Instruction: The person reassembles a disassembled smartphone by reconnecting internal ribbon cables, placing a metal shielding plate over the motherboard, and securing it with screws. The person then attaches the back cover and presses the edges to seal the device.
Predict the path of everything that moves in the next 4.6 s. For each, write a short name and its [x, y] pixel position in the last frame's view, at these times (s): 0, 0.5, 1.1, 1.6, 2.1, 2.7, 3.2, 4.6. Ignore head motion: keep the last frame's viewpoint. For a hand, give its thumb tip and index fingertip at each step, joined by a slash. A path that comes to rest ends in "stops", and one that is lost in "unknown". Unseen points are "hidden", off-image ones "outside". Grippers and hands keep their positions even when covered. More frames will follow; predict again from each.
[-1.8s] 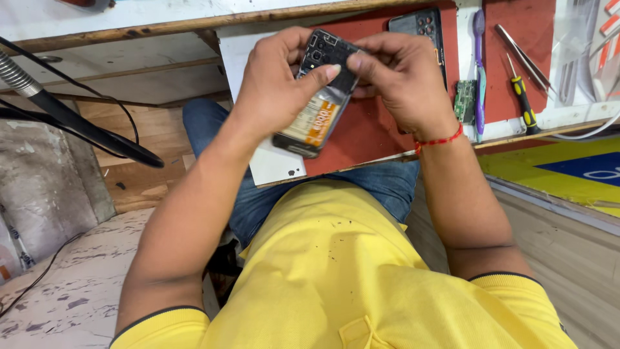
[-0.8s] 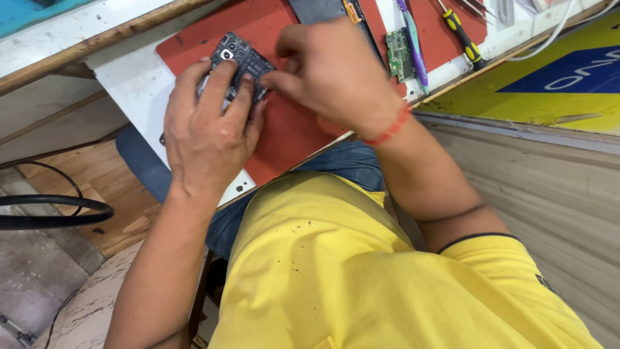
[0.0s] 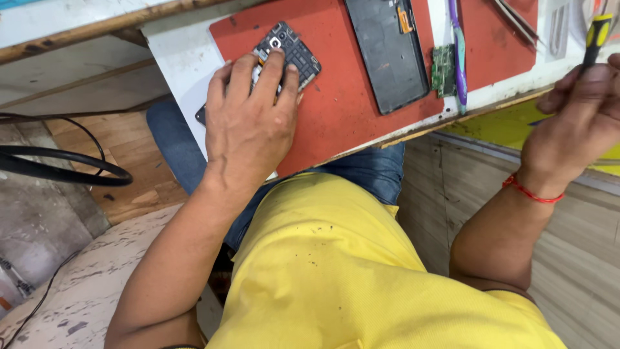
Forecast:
opened smartphone body: [260, 83] [255, 81] [254, 82] [246, 81] [249, 82] stops
yellow and black screwdriver: [596, 37] [441, 48] [403, 57] [312, 14] [289, 17] [291, 23] outside [287, 10]
left hand: [293, 97]/[287, 72] [281, 98]/[290, 75] [284, 97]/[290, 73] [279, 98]/[283, 73] [283, 98]/[285, 73] stops
right hand: [571, 78]/[583, 57] [437, 53]/[440, 53] [414, 56]/[407, 51] [312, 23]/[309, 19] [290, 18]/[286, 14] [302, 25]/[289, 21] outside outside

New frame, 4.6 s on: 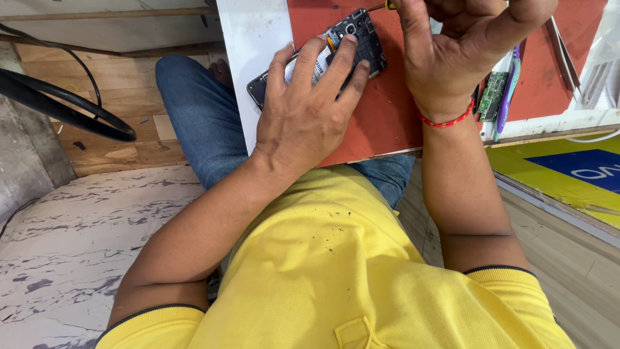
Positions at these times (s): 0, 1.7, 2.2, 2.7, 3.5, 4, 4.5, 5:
opened smartphone body: [317, 66] [317, 69] [316, 74] [313, 71] [317, 73] [317, 68] [328, 78] [328, 72]
yellow and black screwdriver: [395, 3] hidden hidden [380, 1] outside [572, 73] [508, 39] hidden
left hand: [346, 89]/[355, 67] [342, 91]/[361, 62] [339, 98]/[362, 68] [335, 96]/[353, 67] [345, 93]/[358, 68] [343, 95]/[355, 68] [337, 100]/[353, 75] [335, 95]/[349, 73]

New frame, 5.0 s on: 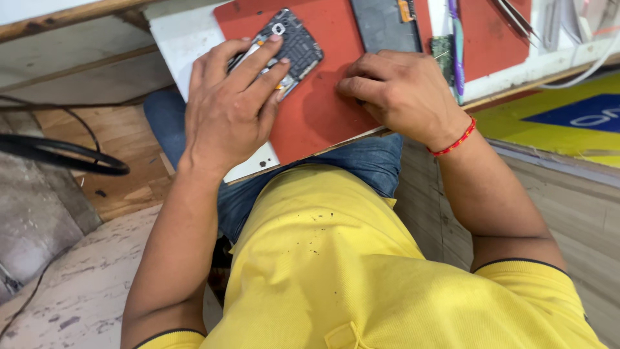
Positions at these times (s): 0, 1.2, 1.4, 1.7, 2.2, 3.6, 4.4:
opened smartphone body: [263, 73] [254, 78] [255, 77] [257, 76] [257, 76] [251, 80] [252, 80]
yellow and black screwdriver: hidden [321, 104] [327, 95] [391, 66] [359, 64] [330, 54] [321, 74]
right hand: [364, 100]/[348, 90] [323, 91]/[299, 79] [315, 83]/[300, 72] [401, 56]/[402, 36] [348, 61]/[405, 43] [316, 67]/[344, 52] [303, 75]/[310, 50]

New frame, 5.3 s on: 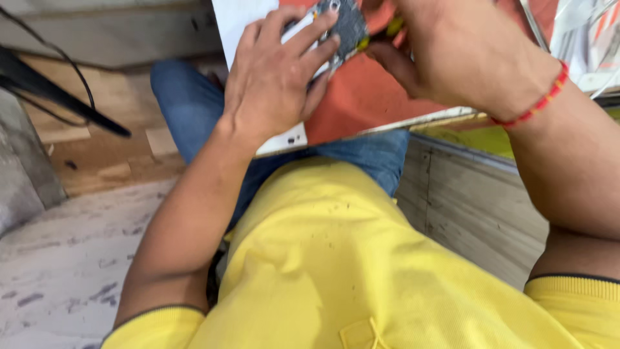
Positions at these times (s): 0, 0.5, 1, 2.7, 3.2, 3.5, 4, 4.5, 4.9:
opened smartphone body: [303, 47] [313, 45] [314, 46] [305, 47] [306, 48] [305, 47] [305, 39] [318, 42] [307, 39]
yellow and black screwdriver: [386, 32] [398, 26] hidden hidden hidden hidden [403, 7] [403, 20] [402, 27]
left hand: [325, 76]/[335, 43] [327, 75]/[337, 43] [323, 73]/[332, 44] [331, 79]/[320, 38] [334, 79]/[319, 11] [335, 78]/[317, 12] [329, 71]/outside [327, 72]/[325, 5] [328, 73]/[316, 0]
right hand: [384, 45]/[407, 32] [375, 42]/[389, 26] unknown

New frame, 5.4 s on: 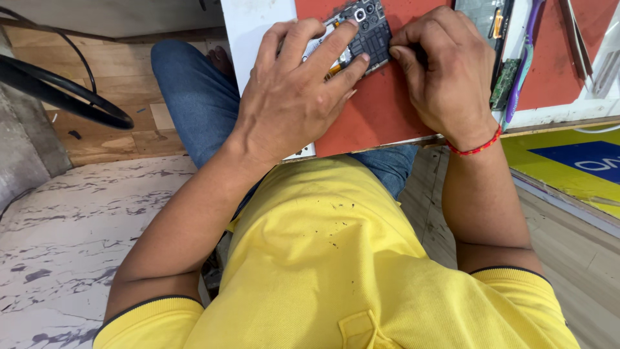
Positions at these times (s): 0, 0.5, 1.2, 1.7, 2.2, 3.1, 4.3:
yellow and black screwdriver: [422, 56] [436, 64] [458, 75] [477, 59] [475, 56] hidden [458, 31]
right hand: [400, 51]/[405, 49] [408, 58]/[401, 54] [457, 65]/[520, 45] [470, 51]/[543, 58] [468, 48]/[537, 55] unknown

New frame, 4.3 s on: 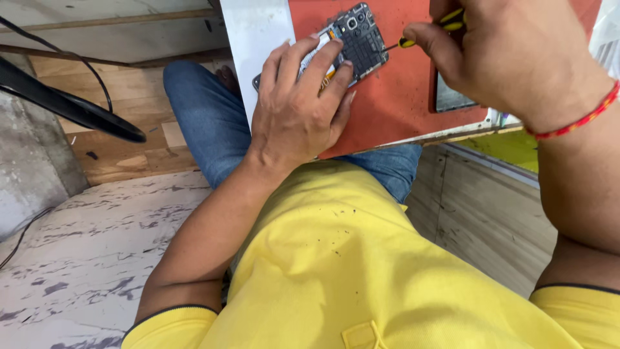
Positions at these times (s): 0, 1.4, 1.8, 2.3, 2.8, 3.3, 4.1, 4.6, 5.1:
opened smartphone body: [321, 62] [331, 66] [333, 75] [342, 69] [345, 66] [349, 61] [372, 55] hidden hidden
yellow and black screwdriver: [438, 26] hidden hidden [546, 48] stops
dark blue phone back cover: [453, 87] [453, 87] [453, 87] [480, 49] [473, 43] [490, 52] [348, 79] [354, 68] [365, 77]
left hand: [347, 93]/[346, 64] [344, 94]/[333, 51] [330, 89]/[312, 41] [338, 90]/[328, 66] [337, 108]/[321, 101] [330, 109]/[316, 107] [312, 52]/[302, 30] [331, 44]/[316, 12] [349, 47]/[330, 6]

